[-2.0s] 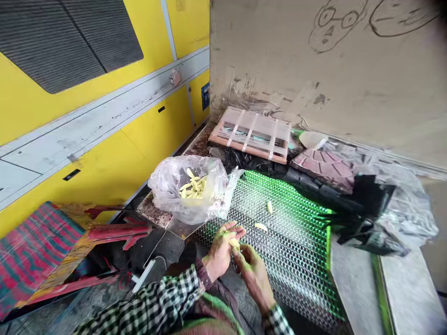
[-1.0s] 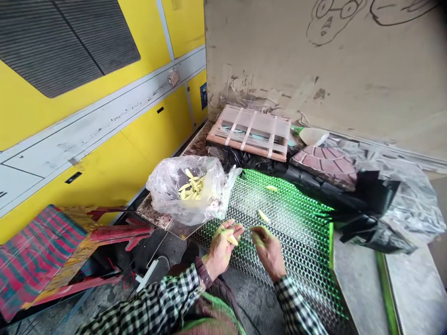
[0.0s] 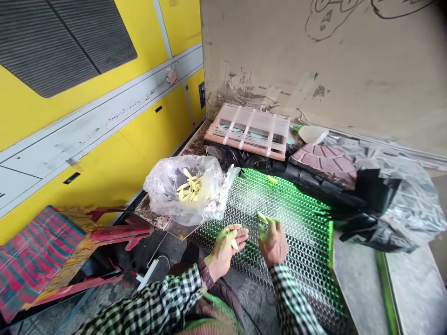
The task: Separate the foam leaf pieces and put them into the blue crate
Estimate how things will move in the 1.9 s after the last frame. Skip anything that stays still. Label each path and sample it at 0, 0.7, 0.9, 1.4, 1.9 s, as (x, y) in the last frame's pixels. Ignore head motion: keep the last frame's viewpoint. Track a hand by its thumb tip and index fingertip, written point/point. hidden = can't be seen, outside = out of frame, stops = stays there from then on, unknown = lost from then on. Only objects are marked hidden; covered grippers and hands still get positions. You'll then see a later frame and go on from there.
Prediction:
handful of yellow foam leaves: (233, 241) (223, 241) (225, 238) (222, 231) (235, 236)
yellow foam leaf: (263, 218) (265, 189) (265, 189) hidden hidden
yellow foam leaf: hidden (260, 208) (259, 213) (263, 193) (263, 193)
yellow foam leaf: hidden hidden hidden (251, 229) (257, 209)
left hand: (238, 231)/(239, 227) (229, 229)/(230, 226) (228, 227)/(230, 223) (225, 219)/(227, 217) (238, 230)/(240, 226)
right hand: (262, 226)/(261, 220) (263, 212)/(263, 212) (254, 224)/(253, 221) (253, 226)/(254, 233) (246, 237)/(244, 242)

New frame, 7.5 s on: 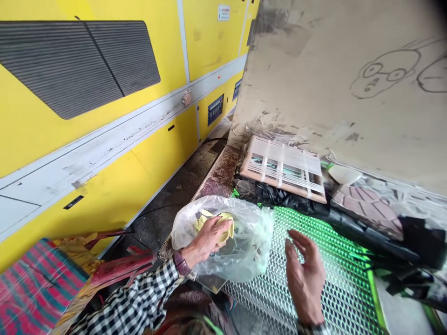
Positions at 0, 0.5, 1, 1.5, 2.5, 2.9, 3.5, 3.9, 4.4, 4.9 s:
handful of yellow foam leaves: (250, 257) (282, 289) (290, 308) (292, 318) (292, 313) (289, 308) (300, 320) (288, 313) (284, 310) (299, 321)
yellow foam leaf: hidden hidden (298, 287) (299, 257) hidden hidden hidden hidden hidden hidden
yellow foam leaf: hidden hidden hidden hidden hidden (313, 299) (321, 284) stops
yellow foam leaf: hidden hidden hidden hidden hidden hidden hidden (306, 297) (317, 272) (317, 272)
yellow foam leaf: hidden hidden hidden hidden hidden hidden hidden hidden (308, 303) (319, 278)
right hand: (283, 241)/(287, 230) (304, 297)/(298, 290) (306, 289)/(301, 287) (317, 295)/(310, 296) (316, 307)/(307, 305) (318, 304)/(313, 305) (316, 316)/(311, 319) (320, 313)/(312, 306) (314, 303)/(310, 307) (307, 313)/(299, 314)

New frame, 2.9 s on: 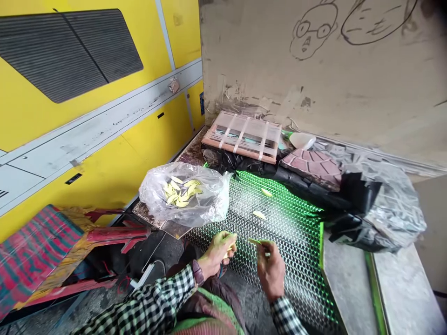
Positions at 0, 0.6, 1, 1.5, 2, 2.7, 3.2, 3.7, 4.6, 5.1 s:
handful of yellow foam leaves: (229, 246) (235, 253) (227, 248) (227, 248) (233, 253) (226, 251) (224, 254) (225, 250) (226, 243) (230, 242)
yellow foam leaf: (254, 242) (258, 228) (258, 228) (258, 228) (258, 228) hidden hidden hidden hidden hidden
yellow foam leaf: hidden hidden (253, 244) (260, 221) (260, 221) hidden hidden hidden hidden hidden
yellow foam leaf: hidden hidden hidden (242, 239) (257, 224) (257, 224) (257, 224) hidden hidden hidden
yellow foam leaf: hidden hidden hidden hidden hidden (252, 243) (258, 222) (258, 222) hidden hidden
yellow foam leaf: hidden hidden hidden hidden hidden hidden (251, 242) (258, 219) (258, 219) hidden
yellow foam leaf: hidden hidden hidden hidden hidden hidden hidden hidden (251, 239) (257, 218)
left hand: (240, 235)/(234, 241) (243, 237)/(239, 250) (236, 232)/(232, 244) (235, 232)/(234, 242) (241, 232)/(238, 252) (236, 237)/(231, 245) (233, 235)/(234, 244) unknown
right hand: (257, 246)/(256, 249) (249, 251)/(248, 256) (261, 254)/(258, 252) (251, 243)/(250, 248) (241, 247)/(238, 251) (260, 252)/(256, 251) (257, 244)/(257, 248) (234, 252)/(231, 244) (256, 245)/(256, 246) (248, 246)/(248, 248)

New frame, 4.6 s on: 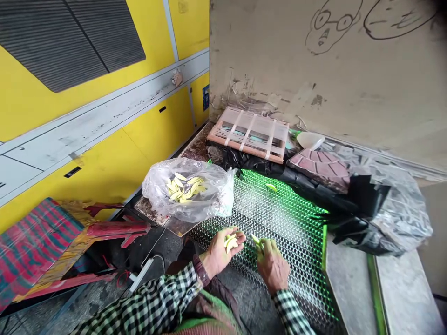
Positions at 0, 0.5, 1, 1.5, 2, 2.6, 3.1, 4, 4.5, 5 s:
yellow foam leaf: (256, 239) (263, 218) (263, 218) (263, 218) hidden hidden hidden hidden hidden hidden
yellow foam leaf: hidden (246, 243) (261, 237) (261, 237) (261, 237) hidden hidden hidden hidden hidden
yellow foam leaf: hidden hidden hidden (259, 237) (267, 218) (267, 218) hidden hidden hidden hidden
yellow foam leaf: hidden hidden hidden hidden (248, 241) (261, 231) (261, 231) hidden hidden hidden
left hand: (234, 230)/(236, 228) (235, 234)/(238, 230) (239, 235)/(243, 234) (233, 239)/(238, 239) (240, 238)/(240, 231) (213, 237)/(220, 237) (173, 172)/(170, 164) (179, 179)/(190, 178) (196, 188)/(203, 184) (183, 175)/(187, 176)
right hand: (261, 245)/(260, 246) (254, 246)/(253, 248) (249, 254)/(247, 245) (262, 233)/(261, 239) (252, 243)/(251, 246) (271, 232)/(270, 228) (208, 184)/(218, 180) (200, 171)/(201, 176) unknown

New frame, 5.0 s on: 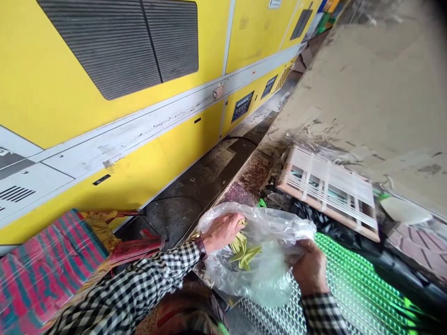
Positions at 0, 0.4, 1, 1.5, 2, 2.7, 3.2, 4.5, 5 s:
clear plastic bag of foam leaves: (253, 253) (252, 251) (253, 249) (254, 248) (254, 254) (252, 244) stops
handful of yellow foam leaves: (240, 224) (257, 242) (259, 247) (251, 232) (243, 237) (313, 322) outside outside outside
left hand: (244, 226)/(246, 226) (257, 246)/(262, 243) (259, 254)/(262, 260) (260, 226)/(257, 227) (249, 220)/(252, 226) outside outside outside outside
right hand: (297, 239)/(297, 241) (290, 239)/(291, 233) unknown

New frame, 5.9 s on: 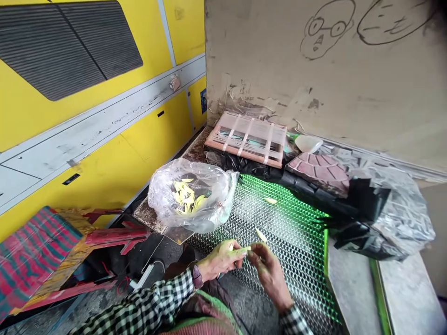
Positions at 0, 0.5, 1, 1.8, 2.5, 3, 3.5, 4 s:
handful of yellow foam leaves: (235, 253) (232, 246) (224, 251) (225, 250) (229, 250) (231, 242) (224, 242) (228, 245)
yellow foam leaf: (242, 250) (243, 245) (257, 236) (264, 204) hidden hidden hidden hidden
yellow foam leaf: hidden hidden hidden (257, 236) (255, 213) (261, 199) (261, 199) hidden
yellow foam leaf: hidden hidden hidden hidden hidden hidden (253, 241) (257, 221)
left hand: (250, 249)/(242, 252) (246, 248)/(243, 247) (229, 233)/(232, 238) (233, 232)/(238, 243) (240, 239)/(235, 243) (243, 237)/(236, 242) (232, 233)/(232, 240) (238, 239)/(233, 243)
right hand: (254, 252)/(252, 253) (249, 248)/(247, 255) (251, 246)/(251, 248) (258, 244)/(257, 247) (263, 215)/(259, 218) (242, 237)/(242, 245) (257, 252)/(253, 250) (243, 242)/(242, 249)

